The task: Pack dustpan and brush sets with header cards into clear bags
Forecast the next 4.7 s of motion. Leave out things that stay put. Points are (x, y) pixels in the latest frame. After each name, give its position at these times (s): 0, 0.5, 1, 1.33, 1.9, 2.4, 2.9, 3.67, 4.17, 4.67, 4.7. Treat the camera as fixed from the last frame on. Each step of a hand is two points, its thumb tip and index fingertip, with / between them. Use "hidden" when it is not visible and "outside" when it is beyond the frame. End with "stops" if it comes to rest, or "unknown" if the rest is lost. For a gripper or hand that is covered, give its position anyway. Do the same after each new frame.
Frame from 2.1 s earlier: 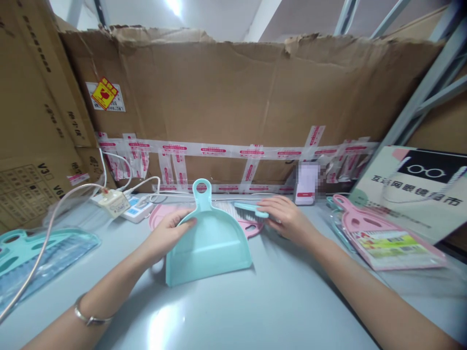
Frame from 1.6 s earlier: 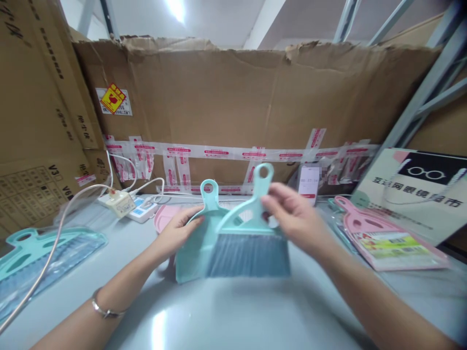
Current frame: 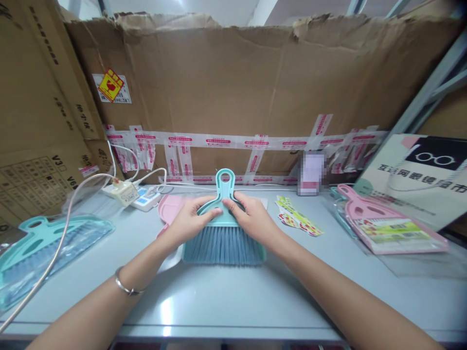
teal dustpan: (224, 228) (218, 229) (216, 227) (215, 225) (215, 215) (212, 200) (211, 197) (234, 199) stops
teal brush with blue bristles: (224, 227) (218, 228) (216, 224) (215, 222) (214, 211) (213, 196) (213, 194) (234, 197) stops
green printed header card: (299, 215) (299, 215) (298, 215) (298, 215) (290, 181) (225, 203) (221, 200) (242, 203) (241, 204) (248, 204) (248, 204)
clear plastic bag: hidden hidden hidden hidden hidden hidden hidden hidden (81, 169) (170, 194) (171, 194)
left hand: (224, 209)/(227, 200) (217, 210)/(218, 200) (213, 207)/(215, 200) (213, 207)/(214, 198) (204, 195)/(202, 191) (208, 194)/(203, 184) (211, 201)/(205, 185) (88, 151)/(86, 149) (91, 156)/(79, 165) (173, 164)/(173, 170) (174, 164)/(173, 170)
right hand: (224, 200)/(233, 212) (236, 212)/(230, 211) (291, 218)/(302, 216) (294, 218)/(295, 210) (281, 170)/(302, 148) (230, 210)/(224, 187) (240, 200)/(256, 181) (242, 201)/(242, 199) (241, 201)/(243, 200) unknown

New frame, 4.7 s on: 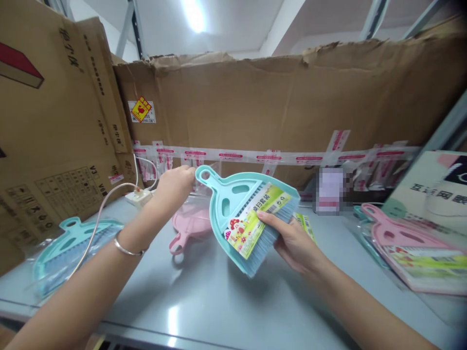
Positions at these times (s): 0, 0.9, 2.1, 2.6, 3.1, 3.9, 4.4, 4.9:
teal dustpan: (247, 213) (243, 230) (255, 207) (254, 210) (247, 204) (239, 199) (240, 198) (247, 191)
teal brush with blue bristles: (248, 210) (243, 230) (254, 205) (252, 207) (247, 203) (238, 196) (239, 195) (246, 188)
green printed header card: (258, 220) (244, 228) (260, 213) (257, 216) (251, 210) (241, 201) (239, 199) (249, 194)
clear plastic bag: (186, 204) (228, 185) (241, 189) (245, 204) (243, 201) (239, 206) (242, 207) (247, 194)
left hand: (190, 177)/(189, 182) (236, 204)/(243, 212) (222, 186)/(235, 194) (247, 224)/(248, 217) (241, 224)/(238, 209) (233, 215)/(234, 205) (226, 206)/(226, 204) (234, 229)/(224, 181)
right hand: (258, 213)/(254, 210) (248, 222)/(248, 214) (262, 211)/(265, 207) (260, 213)/(266, 215) (276, 202)/(267, 205) (261, 206)/(263, 211) (289, 205)/(275, 184) (274, 201)/(271, 204)

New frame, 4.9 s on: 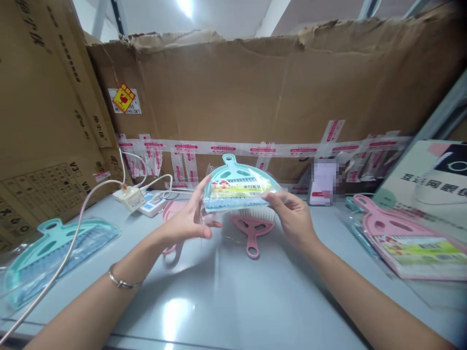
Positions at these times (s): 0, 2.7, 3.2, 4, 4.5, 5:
teal dustpan: (239, 186) (409, 231) (416, 240) stops
teal brush with blue bristles: (238, 183) (412, 229) (414, 237) stops
green printed header card: (241, 189) (428, 246) (433, 254) stops
clear plastic bag: (239, 189) (414, 241) (420, 248) stops
pink dustpan: (177, 214) (177, 214) (177, 214) (177, 214) (191, 216) hidden
clear plastic bag: hidden (199, 218) (227, 229) (294, 257) (325, 241) (325, 241)
left hand: (224, 228)/(213, 176) (202, 191)/(201, 192) unknown
right hand: (267, 195)/(264, 199) (466, 232)/outside unknown

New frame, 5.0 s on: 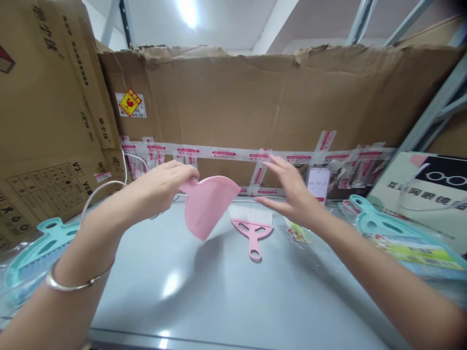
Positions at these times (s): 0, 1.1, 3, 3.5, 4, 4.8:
pink dustpan: hidden (225, 228) (216, 216) (210, 212) (207, 215) (233, 230)
pink brush with white bristles: (252, 226) (252, 226) (252, 226) (251, 223) (233, 222) (233, 227)

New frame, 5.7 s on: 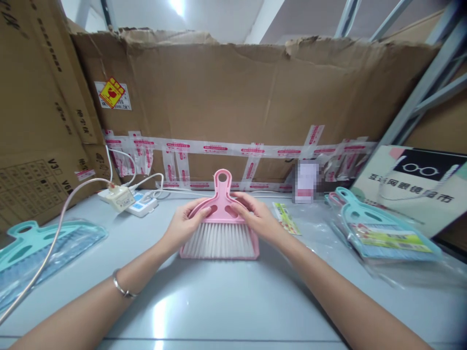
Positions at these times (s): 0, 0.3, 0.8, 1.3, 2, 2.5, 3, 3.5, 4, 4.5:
pink dustpan: (220, 225) (210, 219) (206, 214) (193, 196) (208, 215) (207, 211) (211, 212) (210, 207) (236, 192) (272, 183)
pink brush with white bristles: (220, 222) (210, 215) (206, 210) (193, 193) (209, 213) (207, 210) (211, 209) (211, 205) (236, 189) (273, 180)
green printed header card: (285, 219) (285, 219) (285, 219) (285, 219) (285, 216) (216, 242) (218, 221) (215, 210) (244, 196) (283, 184)
clear plastic bag: (310, 231) (310, 231) (310, 228) (234, 242) (239, 250) (239, 250) (239, 250) (239, 250) (239, 250) (234, 241)
left hand: (211, 208)/(215, 201) (201, 201)/(204, 195) (197, 197)/(199, 192) (176, 182)/(176, 175) (198, 200)/(201, 193) (198, 198)/(197, 192) (205, 201)/(206, 200) (206, 208)/(203, 200) (205, 190)/(210, 185) (209, 220)/(210, 213)
right hand: (232, 202)/(228, 196) (303, 211)/(298, 204) (308, 237)/(303, 239) (243, 236)/(240, 236) (279, 207)/(281, 202) (229, 223)/(232, 218) (229, 212)/(234, 211) (242, 207)/(256, 202) (239, 194)/(240, 186) (273, 185)/(277, 174)

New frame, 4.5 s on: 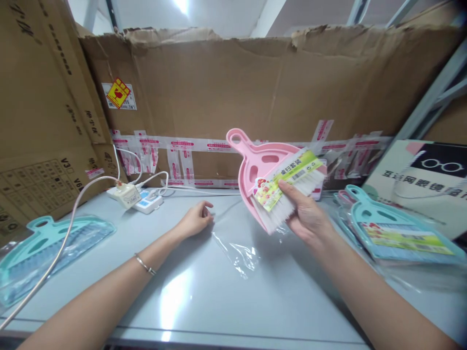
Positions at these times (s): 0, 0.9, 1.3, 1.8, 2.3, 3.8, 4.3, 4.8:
pink dustpan: (276, 180) (260, 204) (275, 215) (247, 221) (249, 220) (259, 198) (256, 204) (239, 203)
pink brush with white bristles: (277, 177) (261, 202) (272, 213) (247, 218) (249, 218) (258, 196) (255, 201) (239, 201)
green printed header card: (287, 180) (268, 197) (274, 209) (251, 217) (250, 215) (269, 203) (261, 207) (242, 205)
clear plastic bag: (237, 238) (195, 272) (197, 251) (201, 208) (220, 177) (243, 176) (241, 187) (234, 191)
left hand: (212, 217)/(214, 210) (200, 241)/(199, 245) (190, 221)/(199, 231) (203, 218)/(215, 221) (238, 191)/(252, 180) (236, 201)/(240, 197) (254, 212)/(241, 192) (228, 209)/(224, 192)
right hand: (277, 181)/(282, 171) (265, 198)/(261, 192) (270, 210)/(269, 205) (251, 216)/(247, 209) (250, 214)/(244, 204) (263, 202)/(265, 194) (257, 208)/(261, 198) (259, 201)/(256, 195)

